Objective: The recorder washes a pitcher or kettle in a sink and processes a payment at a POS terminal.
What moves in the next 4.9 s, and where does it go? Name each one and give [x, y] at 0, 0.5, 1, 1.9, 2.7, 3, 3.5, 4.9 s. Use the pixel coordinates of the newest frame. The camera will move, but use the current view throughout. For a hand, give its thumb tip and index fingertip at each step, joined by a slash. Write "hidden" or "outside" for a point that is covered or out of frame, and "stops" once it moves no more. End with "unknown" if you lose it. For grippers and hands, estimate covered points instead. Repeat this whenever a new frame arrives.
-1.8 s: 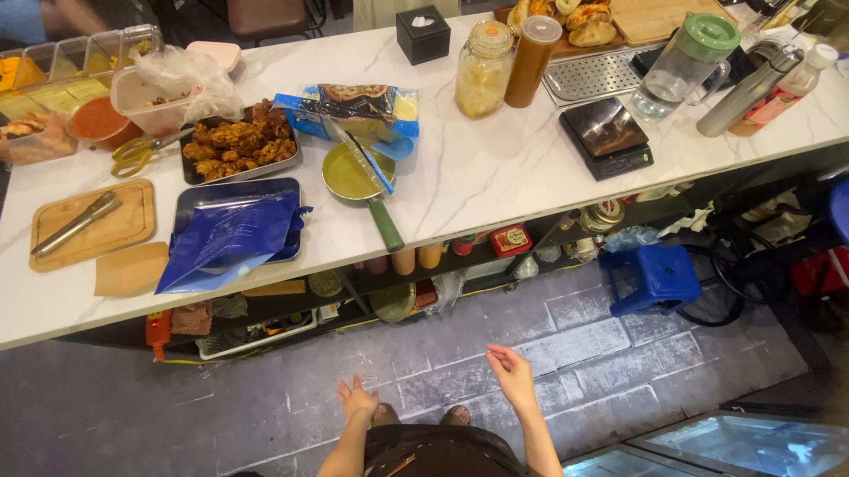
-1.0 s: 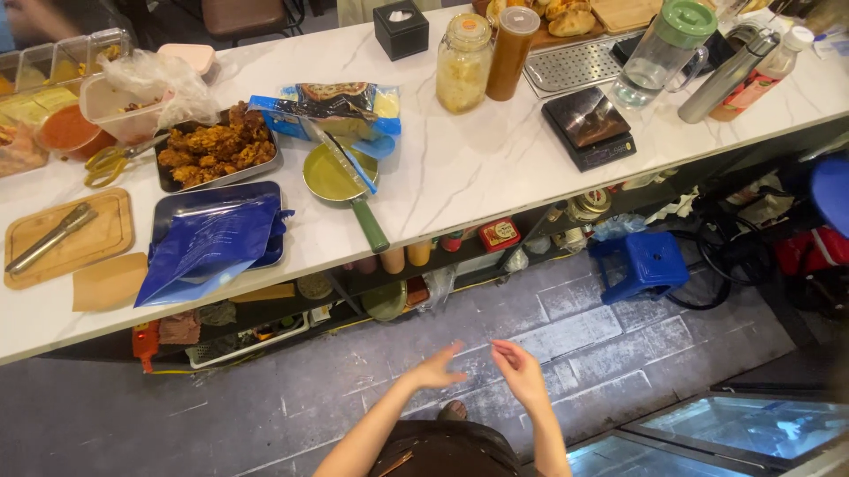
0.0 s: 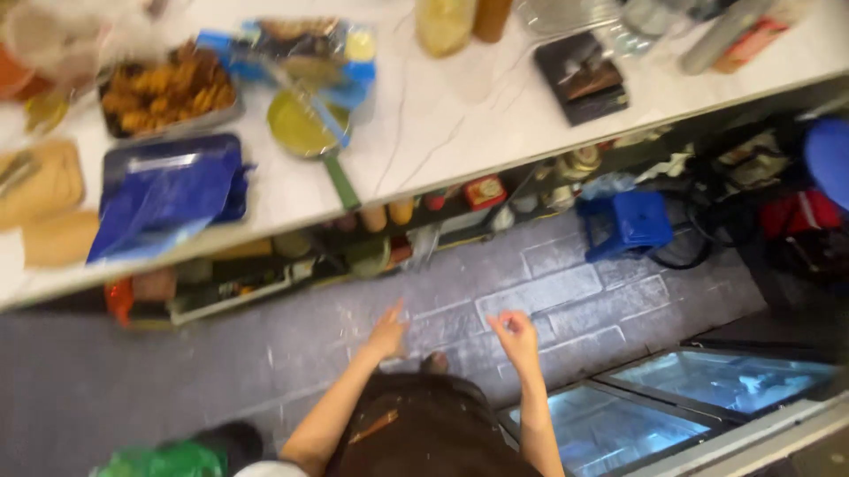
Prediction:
small yellow-green saucepan with green handle: [308, 123] [308, 123] [304, 119] [292, 140] [387, 375] outside outside outside
left hand: [406, 359]/[411, 320] [375, 336]/[357, 292] [336, 284]/[348, 254] [330, 208]/[347, 222] [265, 404]/[269, 395] outside outside outside
right hand: [490, 320]/[499, 325] [405, 275]/[408, 260] [319, 191]/[347, 166] [338, 267]/[357, 255] outside outside outside outside

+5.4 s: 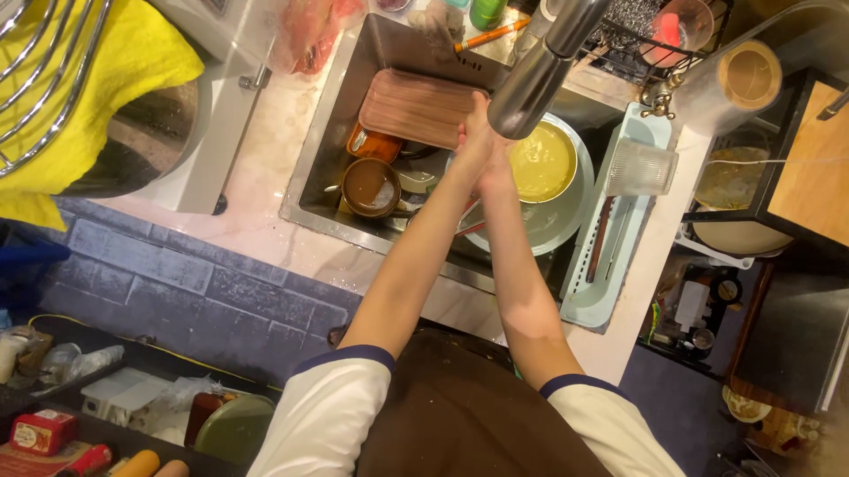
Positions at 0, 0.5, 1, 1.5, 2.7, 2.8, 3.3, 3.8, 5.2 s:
left hand: [476, 91]/[504, 110] [499, 177]/[483, 149] [478, 160]/[482, 156] [467, 168]/[472, 173] [480, 178]/[487, 157] [457, 175]/[461, 152] [234, 323]/[232, 324] [136, 361]/[137, 348] outside
right hand: [484, 118]/[470, 126] [486, 134]/[469, 135] [507, 149]/[489, 145] [604, 56]/[562, 52] [519, 225]/[508, 213] [497, 217]/[488, 206] [254, 278]/[246, 260] [78, 319]/[75, 320] outside

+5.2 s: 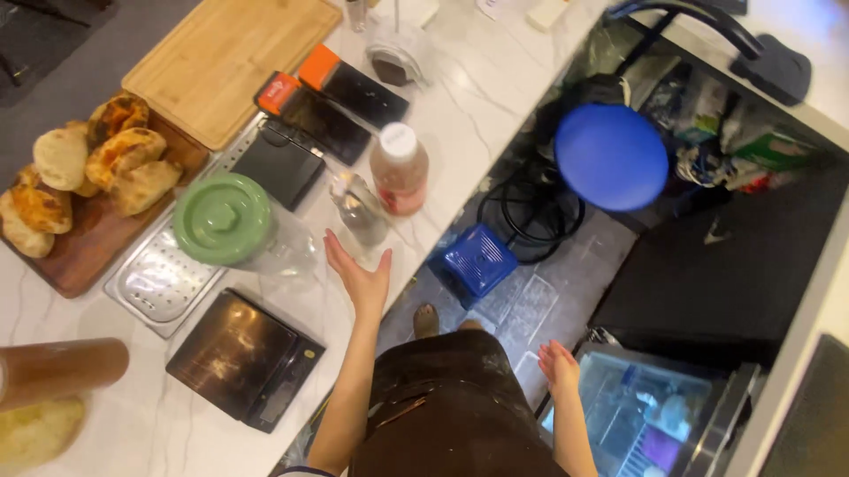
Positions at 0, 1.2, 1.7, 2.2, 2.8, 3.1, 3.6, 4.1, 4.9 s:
stainless steel bottle: [358, 209] [365, 200] [372, 186] [376, 176] [378, 179] [377, 178] [378, 176] [379, 174] [380, 186]
plastic drink bottle with white cap and red label: [399, 170] [399, 170] [399, 170] [399, 170] [419, 152] [420, 150] [420, 150] [420, 150] [421, 162]
left hand: [388, 253]/[326, 231] [386, 220]/[351, 198] [388, 211]/[354, 184] [392, 204]/[356, 172] [393, 206]/[358, 175] [393, 207]/[358, 174] [394, 208]/[358, 174] [394, 207]/[358, 173] [393, 212]/[361, 183]
right hand: [553, 341]/[549, 338] [419, 209]/[438, 164] [421, 205]/[440, 162] [422, 199]/[443, 161] [426, 196]/[444, 164] [421, 195]/[442, 161] [414, 194]/[437, 162] [417, 195]/[439, 161] [420, 201]/[438, 168]

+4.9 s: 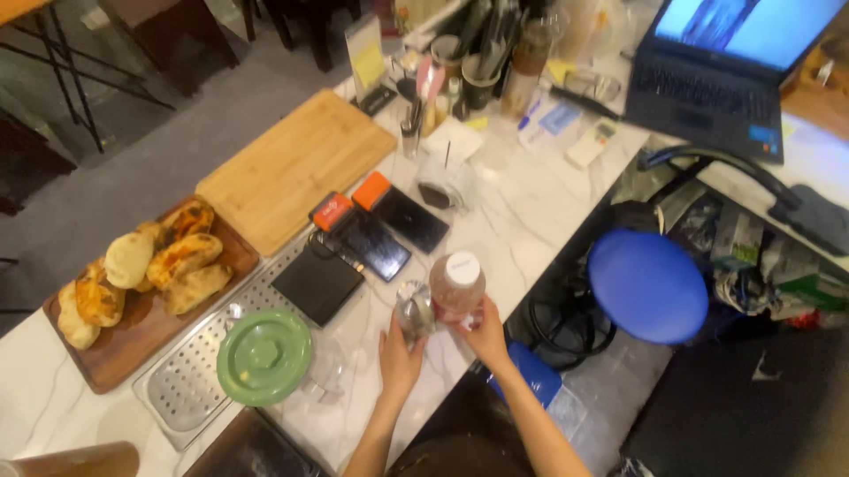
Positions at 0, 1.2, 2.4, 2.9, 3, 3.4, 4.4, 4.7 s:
stainless steel bottle: [415, 310] [416, 301] [485, 231] [492, 205] stops
plastic drink bottle with white cap and red label: [458, 286] [460, 276] [522, 204] [527, 182] stops
clear pitcher with green lid: [285, 359] [285, 359] [285, 359] [285, 359] [285, 359] [285, 359] [251, 354] [200, 325]
left hand: [424, 330]/[396, 299] [427, 327]/[399, 301] [483, 266]/[456, 240] [472, 260]/[461, 253] [466, 271]/[461, 273] [450, 317]/[433, 296] [251, 404]/[284, 414] [198, 376]/[234, 390]
right hand: [452, 318]/[472, 286] [454, 319]/[483, 280] [501, 250]/[521, 224] [519, 241]/[536, 218] [517, 251]/[526, 239] [473, 298]/[463, 288] [424, 324]/[416, 309] [428, 320]/[421, 305]

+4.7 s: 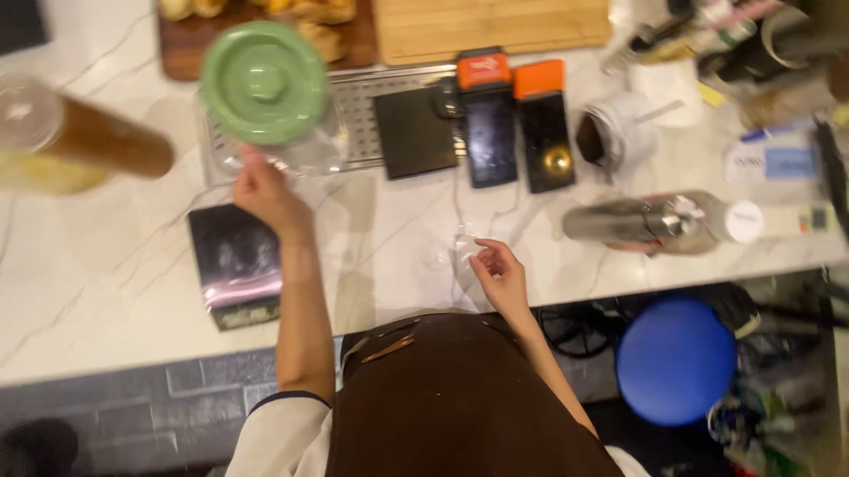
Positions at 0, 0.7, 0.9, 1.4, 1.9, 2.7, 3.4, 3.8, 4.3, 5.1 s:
clear pitcher with green lid: [276, 103] [334, 118] stops
left hand: [246, 150]/[269, 186] [271, 174]/[268, 168] [398, 221]/[401, 224] [447, 419]/[455, 418] outside outside outside outside outside outside
right hand: [472, 260]/[477, 242] [557, 261]/[567, 255] [548, 278]/[549, 287] [464, 474]/[470, 466] outside outside outside outside outside outside

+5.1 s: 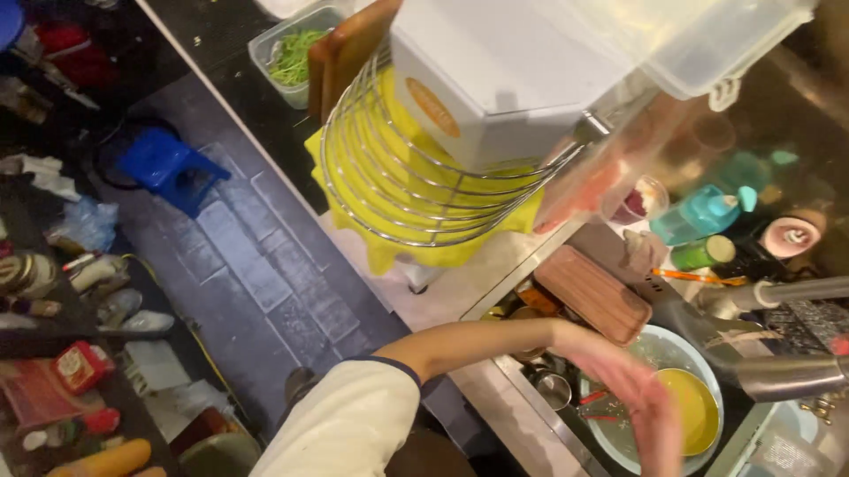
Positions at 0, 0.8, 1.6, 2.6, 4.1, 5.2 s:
left hand: [639, 382]/[651, 406] [484, 378]/[482, 376] [167, 261]/[162, 247] outside outside outside
right hand: [661, 469]/[658, 441] [588, 384]/[578, 383] [208, 223]/[227, 221] outside outside outside

